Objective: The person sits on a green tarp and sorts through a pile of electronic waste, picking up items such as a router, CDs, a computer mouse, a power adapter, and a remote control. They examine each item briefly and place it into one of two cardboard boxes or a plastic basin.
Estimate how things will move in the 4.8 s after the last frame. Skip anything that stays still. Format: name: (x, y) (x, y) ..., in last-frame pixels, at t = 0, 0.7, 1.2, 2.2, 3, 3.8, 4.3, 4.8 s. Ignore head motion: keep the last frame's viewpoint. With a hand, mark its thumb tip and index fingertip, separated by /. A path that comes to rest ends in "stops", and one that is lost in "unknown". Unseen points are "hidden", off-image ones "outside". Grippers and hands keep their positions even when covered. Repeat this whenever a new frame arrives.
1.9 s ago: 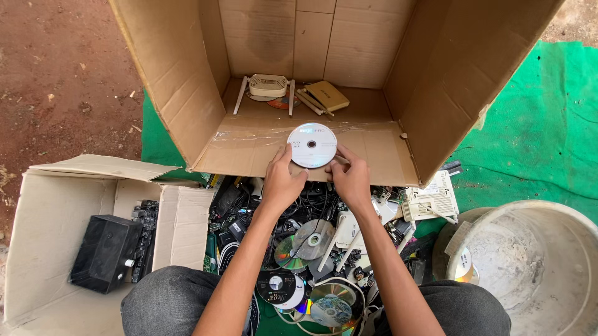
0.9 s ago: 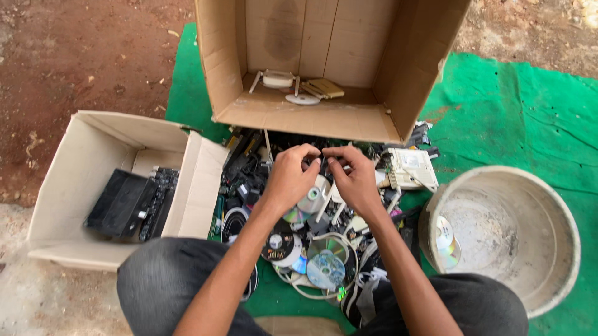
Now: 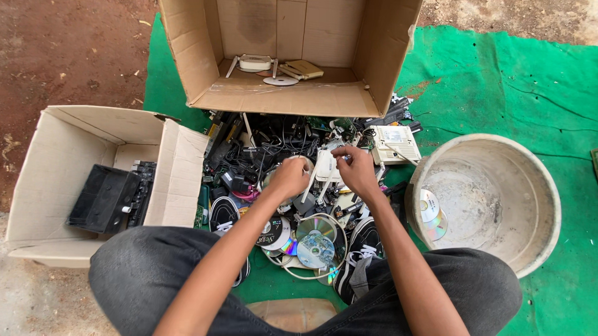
white router with two antennas: (329, 166) (328, 164) (319, 155) (296, 152) (295, 170) (295, 167) (305, 166) (298, 154)
left hand: (306, 177)/(310, 175) (318, 166)/(315, 167) (308, 152)/(306, 165) (238, 141)/(210, 108) (274, 170)/(260, 134) (274, 173)/(261, 124) (293, 194)/(273, 131) (266, 174)/(271, 132)
right hand: (340, 158)/(331, 153) (335, 165)/(339, 150) (333, 151)/(337, 134) (319, 160)/(314, 156) (286, 205)/(334, 128) (300, 185)/(316, 125) (335, 157)/(331, 120) (340, 155)/(329, 140)

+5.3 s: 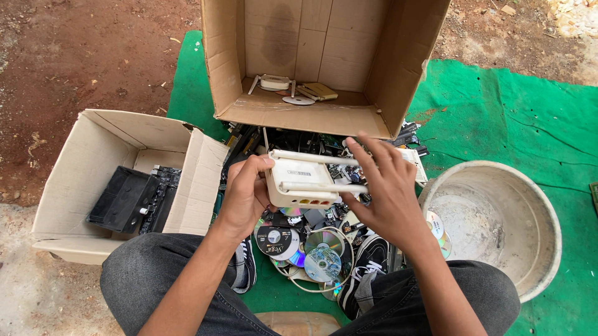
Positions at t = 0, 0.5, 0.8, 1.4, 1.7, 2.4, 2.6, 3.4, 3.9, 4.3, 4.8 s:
white router with two antennas: (302, 181) (313, 145) (300, 147) (335, 120) (336, 121) (341, 100) stops
green and yellow labelled CD: (305, 204) (305, 204) (305, 204) (305, 204) (305, 204) (305, 204) (305, 204) (305, 204) (305, 204) (310, 190) (323, 191)
left hand: (272, 162)/(286, 164) (288, 155)/(290, 149) (298, 154)/(286, 141) (337, 128)/(323, 116) (340, 134)/(326, 126) (337, 130)/(338, 128) (323, 136)/(325, 133) (299, 178)/(303, 175) (312, 198)/(309, 190) (315, 194)/(307, 179) (308, 191)/(301, 176)
right hand: (347, 190)/(350, 137) (331, 182)/(324, 202) (325, 176)/(319, 190) (340, 141)/(328, 148) (342, 135)/(335, 146) (344, 127)/(336, 136) (335, 133)/(329, 137) (338, 187)/(332, 186) (329, 172)/(323, 171) (318, 179)/(316, 173) (330, 171)/(329, 173)

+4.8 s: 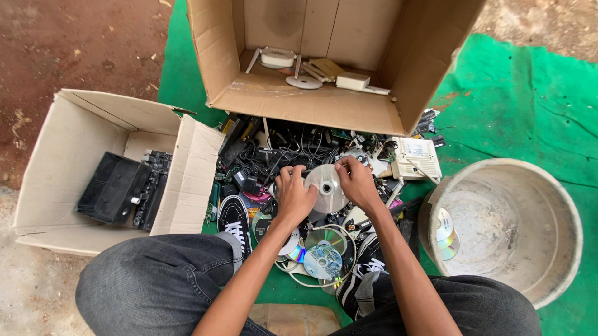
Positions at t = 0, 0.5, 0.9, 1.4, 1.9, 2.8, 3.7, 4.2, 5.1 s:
green and yellow labelled CD: (327, 188) (337, 187) (338, 194) (337, 189) (338, 193) (328, 184) (329, 177) (324, 166) (345, 175)
left hand: (311, 189)/(304, 172) (332, 214)/(319, 160) (313, 224)/(310, 175) (308, 201)/(314, 148) (309, 208)/(314, 149) (307, 235)/(301, 142) (294, 215)/(289, 143) (281, 190)/(282, 137) (309, 193)/(307, 146)
right hand: (336, 168)/(335, 169) (364, 175)/(363, 161) (371, 186)/(364, 179) (381, 201)/(364, 212) (376, 200)/(373, 172) (376, 194)/(375, 163) (364, 199)/(369, 177) (359, 199)/(365, 170) (350, 217)/(379, 136)

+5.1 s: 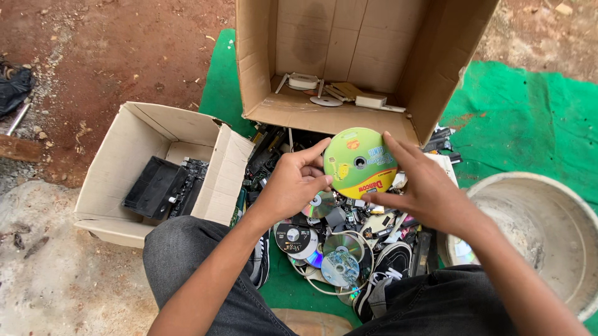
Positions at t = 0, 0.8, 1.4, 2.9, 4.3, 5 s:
green and yellow labelled CD: (360, 162) (470, 218) (460, 236) stops
light blue travel-labelled CD: (317, 202) (317, 202) (317, 202) (314, 195) (328, 149) (350, 169)
left hand: (328, 179)/(327, 141) (450, 227)/(446, 201) (463, 244)/(463, 232) (310, 202)/(309, 201) (294, 156)/(297, 166) (323, 176)/(321, 140)
right hand: (364, 196)/(389, 130) (484, 222)/(484, 210) (469, 252)/(470, 240) (322, 185)/(320, 182) (371, 147)/(343, 170) (383, 175)/(371, 184)

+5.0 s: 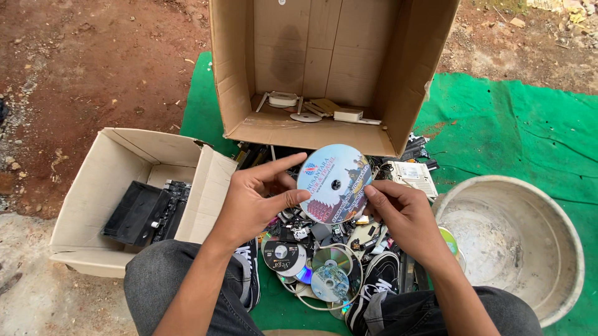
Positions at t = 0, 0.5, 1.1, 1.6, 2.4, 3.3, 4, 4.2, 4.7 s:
light blue travel-labelled CD: (335, 184) (332, 182) (321, 189) (328, 180) (312, 185) (318, 162) (315, 149) (314, 97) (314, 97)
left hand: (308, 194)/(304, 158) (305, 185)/(304, 154) (279, 162)/(285, 150) (309, 223)/(300, 137) (285, 214)/(286, 142) (313, 173)/(296, 125) (315, 136)/(303, 126) (314, 131)/(303, 118) (308, 135)/(309, 130)
right hand: (366, 188)/(356, 197) (363, 186)/(362, 167) (352, 208)/(353, 204) (354, 201)/(363, 154) (337, 209)/(337, 166) (340, 164)/(340, 146) (331, 144)/(334, 139) (328, 139)/(333, 130) (317, 133)/(313, 129)

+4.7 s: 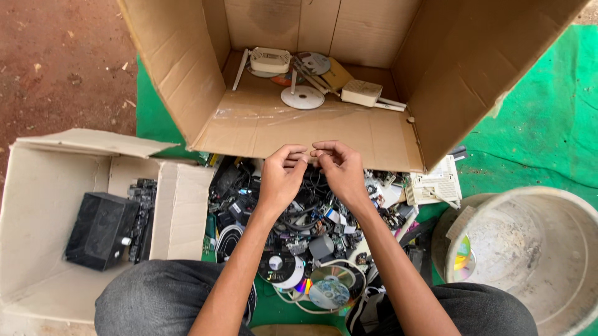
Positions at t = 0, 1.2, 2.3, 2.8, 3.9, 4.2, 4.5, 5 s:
gray hollow plastic cap: (320, 246) (320, 246) (315, 251) (322, 298) outside outside outside outside
left hand: (305, 158)/(306, 146) (278, 249)/(282, 243) (319, 264)/(318, 265) (295, 318)/(299, 286) outside outside outside outside
right hand: (318, 153)/(313, 145) (340, 320)/(333, 317) (326, 249)/(320, 243) (319, 306)/(331, 278) outside outside outside outside

